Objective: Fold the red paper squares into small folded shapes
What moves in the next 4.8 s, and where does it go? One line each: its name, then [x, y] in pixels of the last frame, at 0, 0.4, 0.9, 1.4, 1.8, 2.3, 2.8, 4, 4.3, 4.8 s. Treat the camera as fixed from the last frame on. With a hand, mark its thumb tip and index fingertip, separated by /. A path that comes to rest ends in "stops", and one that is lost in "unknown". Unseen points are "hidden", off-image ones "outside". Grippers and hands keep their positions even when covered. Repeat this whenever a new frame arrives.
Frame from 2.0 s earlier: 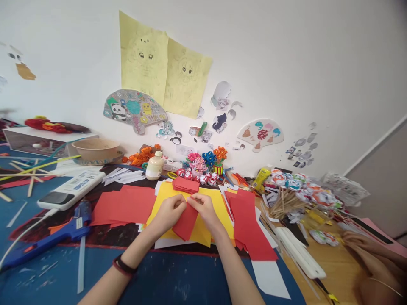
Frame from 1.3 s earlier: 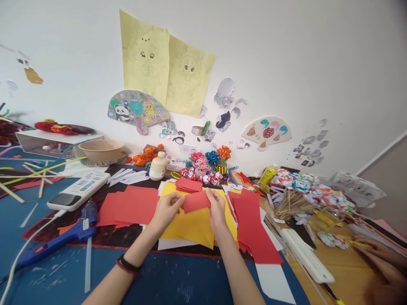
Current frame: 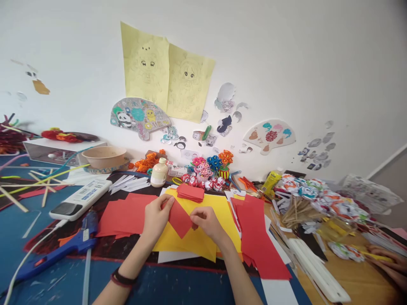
red paper sheet: [180, 219] [177, 218] [178, 216] [179, 215] [177, 209] [184, 207] [181, 220] [184, 243] stops
left hand: [174, 198]/[175, 202] [171, 197]/[173, 201] [170, 196]/[172, 200] [171, 197]/[173, 200] [169, 193]/[176, 194] [178, 197]/[180, 192] [183, 201]/[185, 204] [190, 212]/[189, 217] [190, 211]/[190, 215] [189, 208]/[190, 210]
right hand: [192, 218]/[190, 223] [194, 221]/[193, 227] [195, 217]/[193, 224] [175, 226]/[179, 201] [178, 222]/[180, 200] [200, 204]/[195, 201] [191, 216]/[184, 211] [192, 216]/[190, 222] [192, 214]/[188, 218] [194, 211]/[189, 215]

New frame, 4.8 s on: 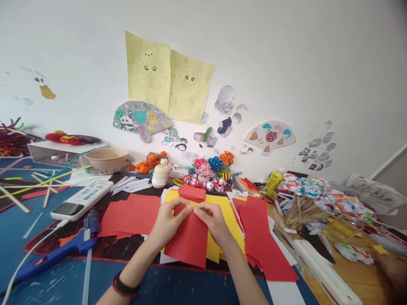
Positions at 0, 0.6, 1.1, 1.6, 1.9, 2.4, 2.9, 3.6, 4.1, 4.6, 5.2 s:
red paper sheet: [189, 238] [190, 223] [191, 219] [190, 224] [191, 221] [191, 216] [191, 216] [191, 212] [192, 211] [191, 205] [191, 200]
left hand: [192, 205]/[192, 208] [190, 203]/[188, 207] [187, 202]/[186, 207] [187, 201]/[185, 206] [186, 201]/[185, 206] [187, 201]/[184, 208] [186, 201]/[178, 215] [185, 201]/[173, 213] [185, 200]/[176, 212] [187, 204]/[179, 213] [186, 201]/[181, 207]
right hand: [196, 208]/[191, 213] [199, 205]/[196, 208] [200, 203]/[199, 210] [200, 204]/[199, 209] [202, 203]/[200, 208] [197, 206]/[193, 202] stops

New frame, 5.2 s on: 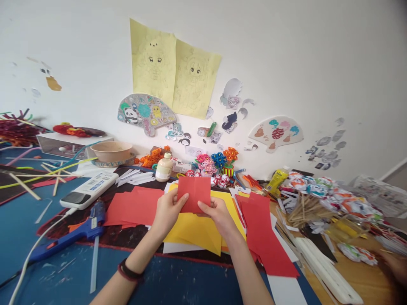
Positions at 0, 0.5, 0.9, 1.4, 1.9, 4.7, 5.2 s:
red paper sheet: [194, 194] [196, 193] [208, 191] [192, 199] [192, 203] hidden hidden
red paper square: hidden hidden hidden hidden hidden [152, 188] [166, 196]
right hand: [200, 202]/[195, 198] [201, 200]/[197, 199] [210, 194]/[204, 199] [194, 206]/[195, 217] [193, 212]/[197, 219] unknown

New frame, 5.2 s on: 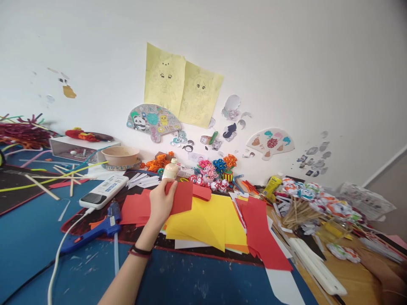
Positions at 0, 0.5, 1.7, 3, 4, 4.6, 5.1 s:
red paper square: [179, 197] [192, 205] [196, 202] [198, 201] [197, 208] [198, 208] [198, 215]
left hand: [175, 183]/[176, 184] [186, 186]/[186, 187] unknown

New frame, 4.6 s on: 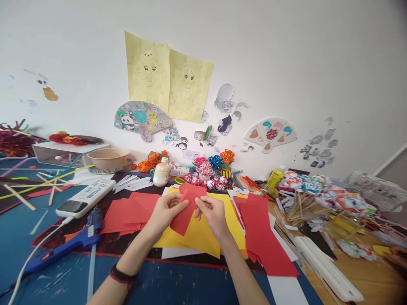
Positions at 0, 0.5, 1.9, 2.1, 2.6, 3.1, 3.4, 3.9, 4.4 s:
red paper square: [184, 212] [184, 220] [193, 218] [193, 218] [196, 215] [197, 210] [197, 210] [199, 210] [203, 207]
left hand: [190, 201]/[191, 200] [186, 197]/[185, 204] [190, 201]/[182, 213] [190, 201]/[181, 214] [193, 203]/[183, 215] [194, 205]/[186, 218] [194, 205]/[186, 217] [196, 209]/[188, 221] [198, 211]/[190, 222]
right hand: [198, 198]/[196, 209] [195, 202]/[195, 212] [200, 200]/[200, 210] [200, 201]/[200, 209] [203, 198]/[203, 208] [206, 197]/[205, 204] [206, 196]/[205, 203] [206, 196]/[204, 200] [211, 193]/[208, 198]

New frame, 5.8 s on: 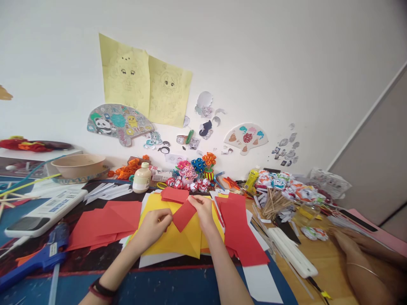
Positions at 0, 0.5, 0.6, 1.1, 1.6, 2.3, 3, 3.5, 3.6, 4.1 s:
red paper square: [184, 215] [180, 214] [180, 215] [174, 210] [175, 232] [151, 201] [175, 205] [180, 200] [181, 200] [179, 203]
left hand: [170, 216]/[166, 225] [167, 213]/[163, 226] [165, 213]/[161, 225] [163, 204]/[161, 212] [170, 210]/[163, 221] [136, 193]/[138, 194] [171, 207]/[170, 201] [177, 213]/[177, 199] [175, 212]/[177, 199] [179, 216]/[178, 200]
right hand: [190, 197]/[189, 198] [188, 197]/[187, 198] [189, 197]/[188, 198] [183, 201]/[182, 201] [172, 214]/[172, 220] [174, 214]/[172, 214] [177, 206]/[178, 193] [182, 204]/[178, 193] [183, 204]/[179, 193] [180, 207]/[179, 193]

